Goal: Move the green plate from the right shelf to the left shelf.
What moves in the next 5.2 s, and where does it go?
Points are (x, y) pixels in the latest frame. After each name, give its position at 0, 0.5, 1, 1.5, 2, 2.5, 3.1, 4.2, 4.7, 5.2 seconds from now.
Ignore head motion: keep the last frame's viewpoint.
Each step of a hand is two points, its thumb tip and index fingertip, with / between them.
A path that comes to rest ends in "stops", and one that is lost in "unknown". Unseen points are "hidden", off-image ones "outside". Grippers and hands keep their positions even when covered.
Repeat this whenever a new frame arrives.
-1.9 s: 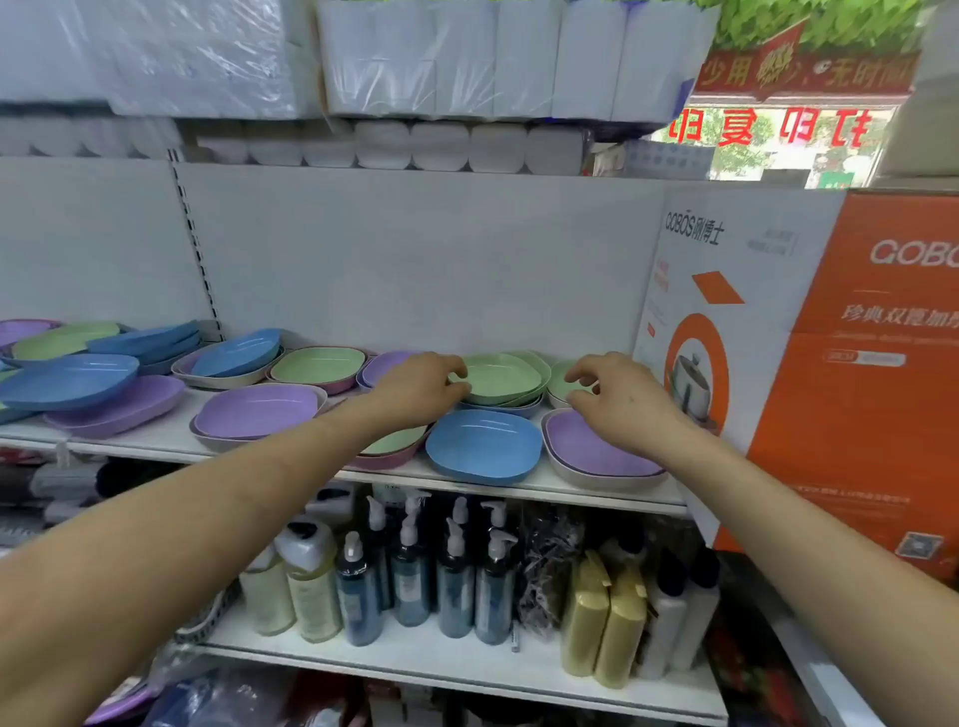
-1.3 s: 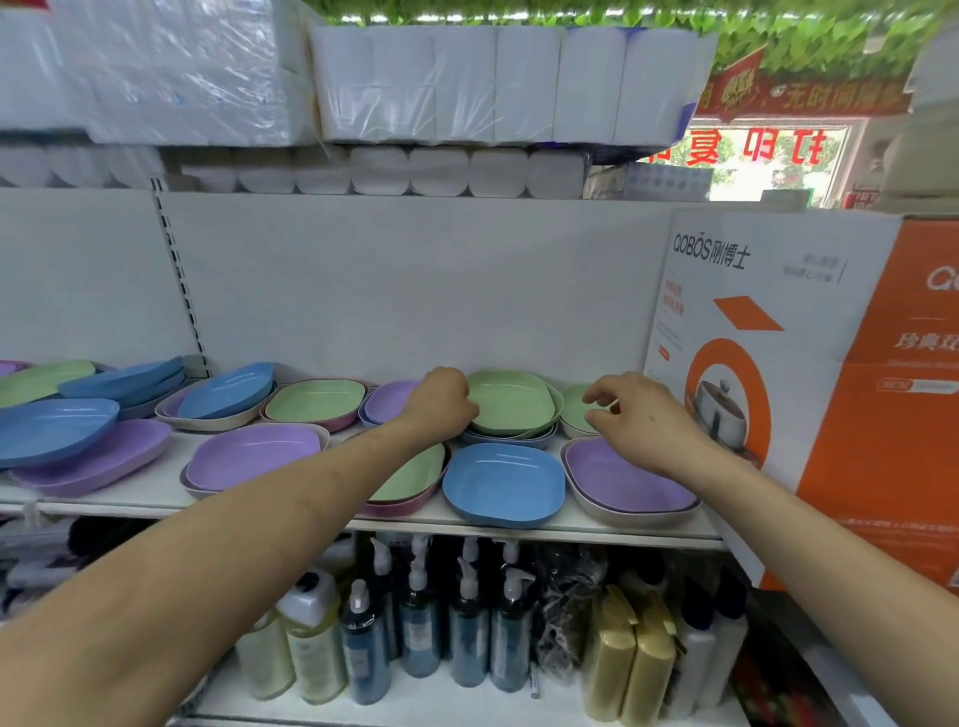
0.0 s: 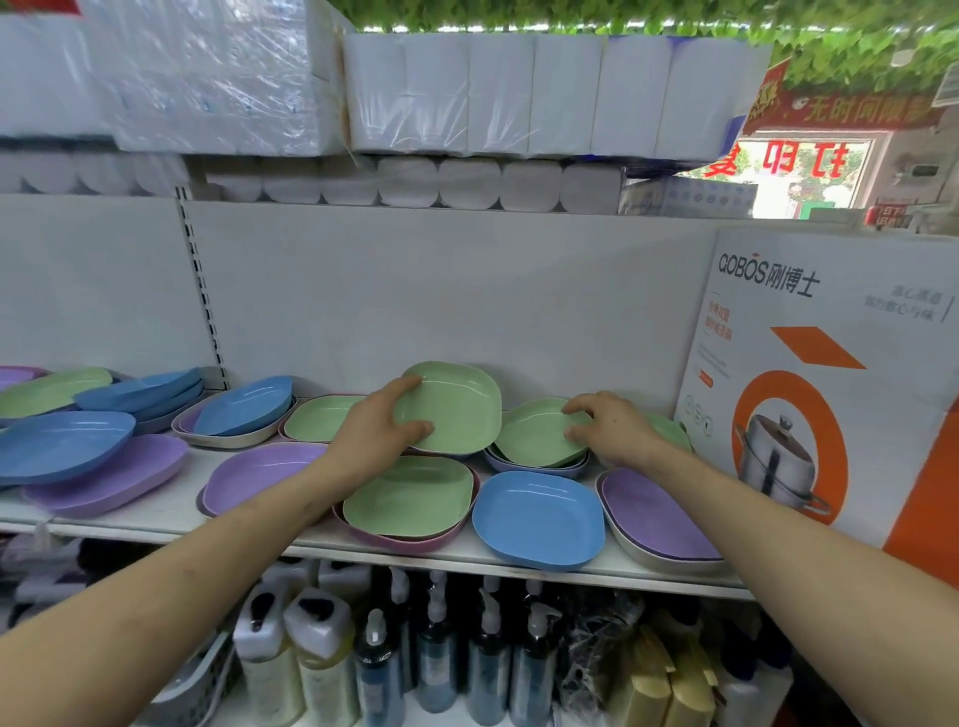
green plastic plate: (448, 408) (432, 404) (328, 389) outside hidden hidden hidden hidden hidden hidden
green plastic plate: (542, 432) (550, 405) (453, 381) (147, 434) outside hidden hidden hidden hidden hidden
left hand: (426, 423)/(418, 377) (412, 421)/(402, 374) (318, 417)/(292, 356) outside unknown
right hand: (574, 433)/(565, 414) (598, 409)/(573, 387) (467, 409)/(475, 346) (164, 482)/(169, 386) outside unknown

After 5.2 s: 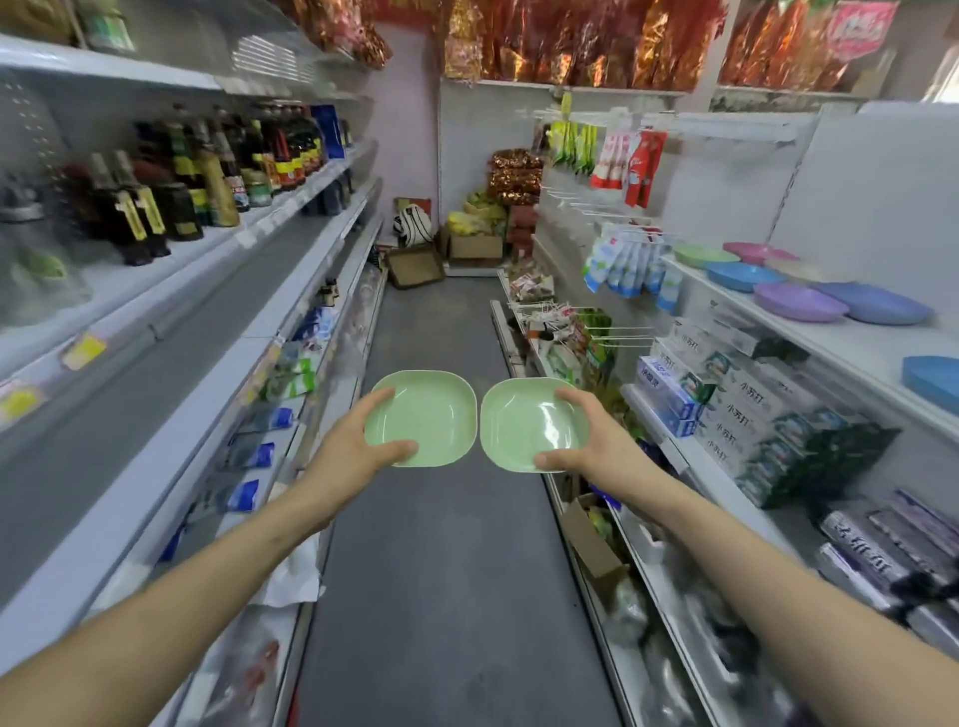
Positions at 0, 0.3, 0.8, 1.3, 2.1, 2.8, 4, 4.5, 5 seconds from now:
green plastic plate: (421, 418) (422, 384) (444, 303) (448, 279) (540, 229) (666, 223) (699, 231) (700, 245) (703, 255)
green plastic plate: (533, 424) (521, 387) (529, 314) (529, 286) (604, 239) (736, 237) (754, 248) (765, 251) (766, 251)
left hand: (415, 445)/(395, 388) (417, 405)/(399, 358) (442, 319)/(424, 283) (445, 291)/(432, 262) (533, 238)/(531, 214) (654, 228)/(664, 205) (685, 231)/(705, 215) (690, 241)/(709, 231) (688, 253)/(709, 246)
right hand: (539, 460)/(559, 391) (522, 412)/(542, 356) (530, 331)/(545, 290) (526, 297)/(542, 264) (599, 241)/(621, 211) (716, 237)/(758, 210) (715, 244)/(769, 221) (720, 243)/(784, 227) (724, 243)/(785, 224)

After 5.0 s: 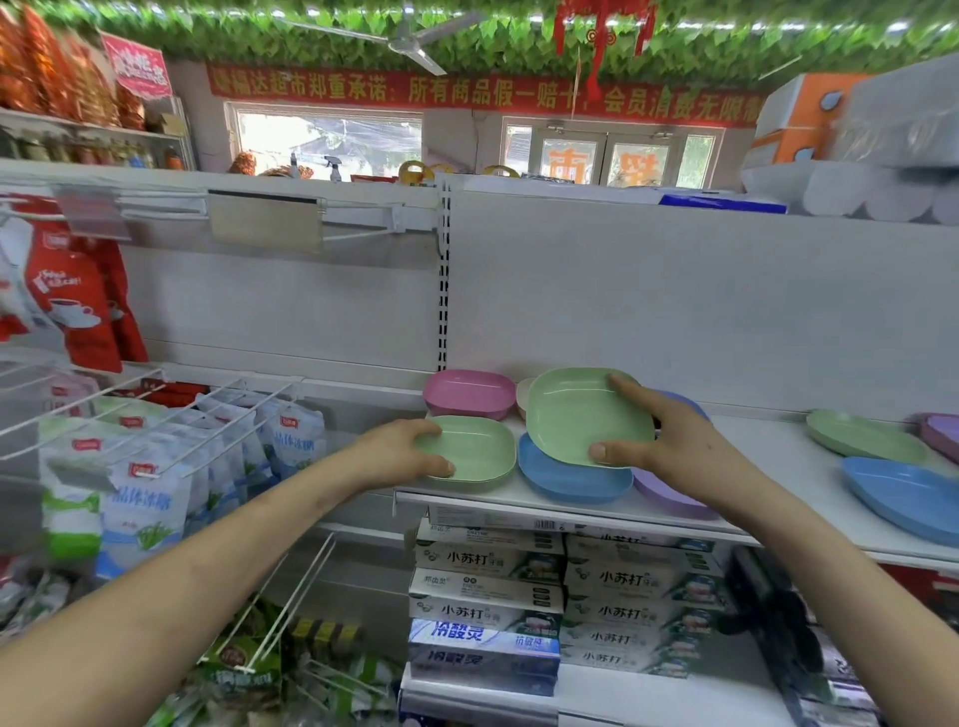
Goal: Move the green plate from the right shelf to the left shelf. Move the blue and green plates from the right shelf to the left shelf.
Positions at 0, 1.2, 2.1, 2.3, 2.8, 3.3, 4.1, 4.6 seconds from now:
green plastic plate: (589, 417) (464, 447) stops
blue plastic plate: (908, 496) (908, 496) (908, 496) (908, 496) (899, 499) (862, 489) (821, 434) (664, 399)
green plastic plate: hidden hidden hidden outside outside outside outside (836, 416)
left hand: (454, 463)/(442, 422) (341, 426)/(338, 393) (807, 434)/(820, 422) (869, 459)/(879, 449) (884, 483)/(868, 478) (827, 465)/(841, 460) (826, 440)/(807, 405) (661, 411)/(645, 370)
right hand: (590, 450)/(610, 375) (465, 461)/(482, 425) outside outside outside outside outside (824, 449)/(848, 402)

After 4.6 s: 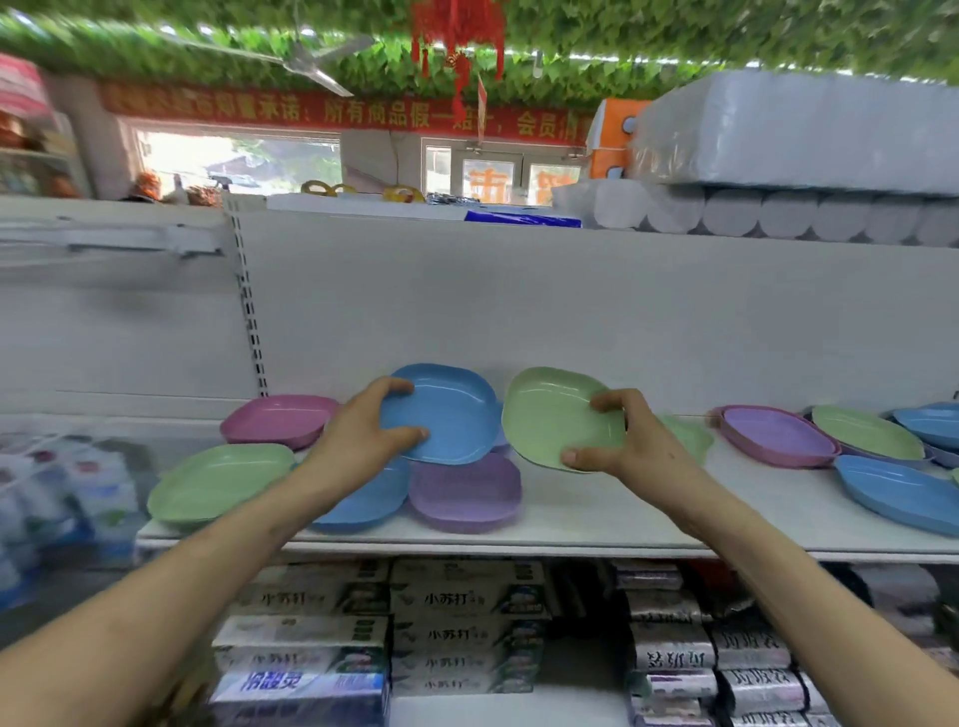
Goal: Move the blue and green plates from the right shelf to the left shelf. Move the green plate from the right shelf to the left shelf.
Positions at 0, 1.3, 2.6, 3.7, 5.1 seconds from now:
blue plastic plate: (441, 414) (187, 420) (200, 424) (352, 484) (439, 469)
green plastic plate: (563, 420) (332, 435) (216, 479) stops
left hand: (422, 427)/(413, 386) (144, 433)/(150, 406) (166, 440)/(172, 410) (344, 501)/(332, 475) (647, 428)/(645, 414)
right hand: (563, 453)/(594, 404) (336, 464)/(367, 417) (336, 437)/(354, 437) (515, 452)/(513, 465) (828, 462)/(827, 465)

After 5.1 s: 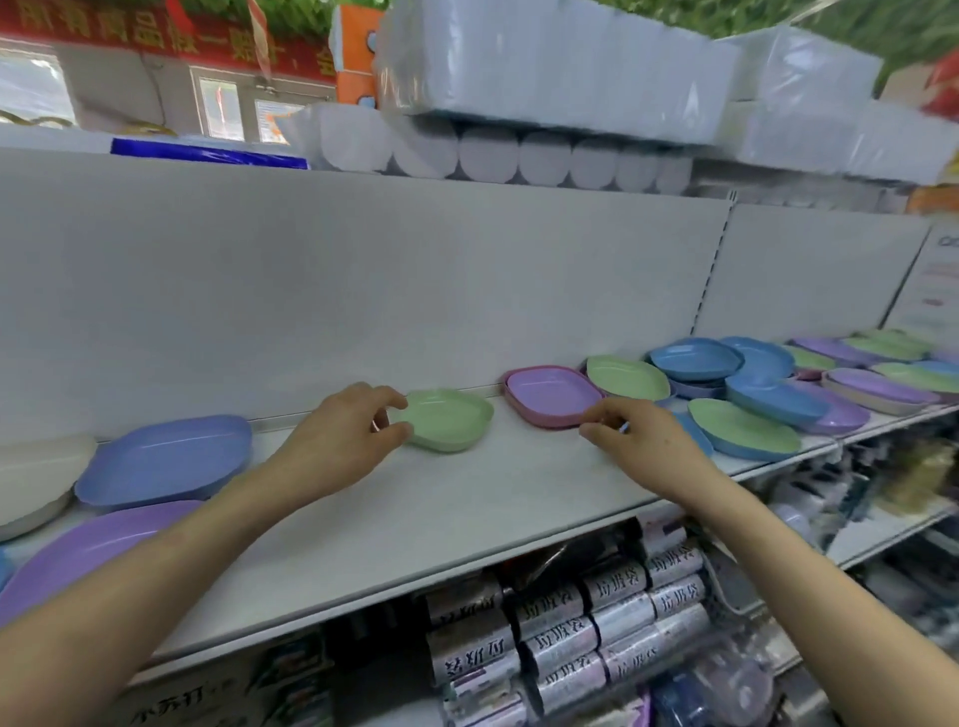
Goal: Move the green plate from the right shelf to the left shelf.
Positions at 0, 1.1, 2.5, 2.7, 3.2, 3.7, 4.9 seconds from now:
green plastic plate: (441, 418) (459, 422) (463, 395) (437, 411) (194, 532) hidden outside
green plastic plate: (628, 378) (628, 378) (599, 349) (557, 352) (387, 420) outside outside
left hand: (406, 422)/(407, 402) (411, 420)/(427, 411) (408, 392)/(431, 385) (410, 424)/(399, 397) (163, 564)/(104, 504) unknown
right hand: (586, 425)/(586, 429) (665, 383)/(677, 386) (632, 368)/(613, 364) (580, 373)/(569, 365) (411, 452)/(410, 385) outside outside

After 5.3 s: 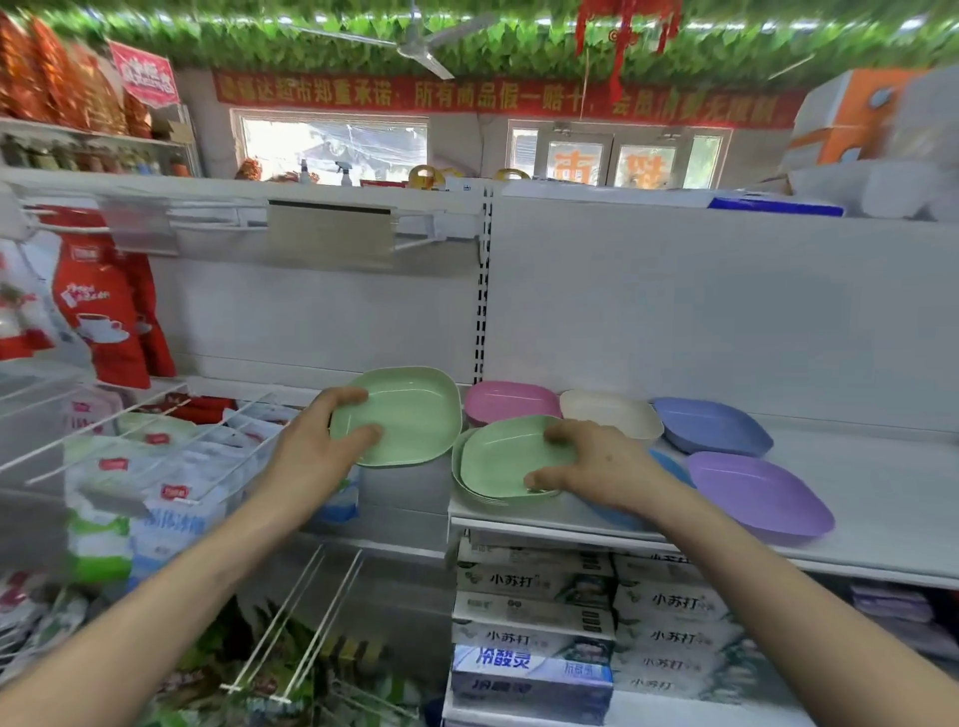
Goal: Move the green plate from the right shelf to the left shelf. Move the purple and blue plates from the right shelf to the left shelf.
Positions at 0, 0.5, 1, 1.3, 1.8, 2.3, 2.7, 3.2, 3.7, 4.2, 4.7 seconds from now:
green plastic plate: (396, 417) (405, 421) (476, 445) (505, 457) (516, 463) (507, 458) hidden hidden hidden hidden hidden
green plastic plate: (517, 456) (505, 465) (536, 477) (536, 477) hidden hidden hidden hidden hidden hidden hidden
left hand: (373, 424)/(368, 390) (381, 427)/(375, 396) (455, 436)/(450, 408) (486, 463)/(478, 429) (500, 477)/(490, 444) (673, 408)/(660, 399) outside outside outside outside outside
right hand: (527, 475)/(547, 430) (509, 488)/(558, 492) (566, 427)/(572, 410) (607, 421)/(613, 402) (630, 446)/(634, 428) (795, 464)/(789, 436) outside outside outside outside outside

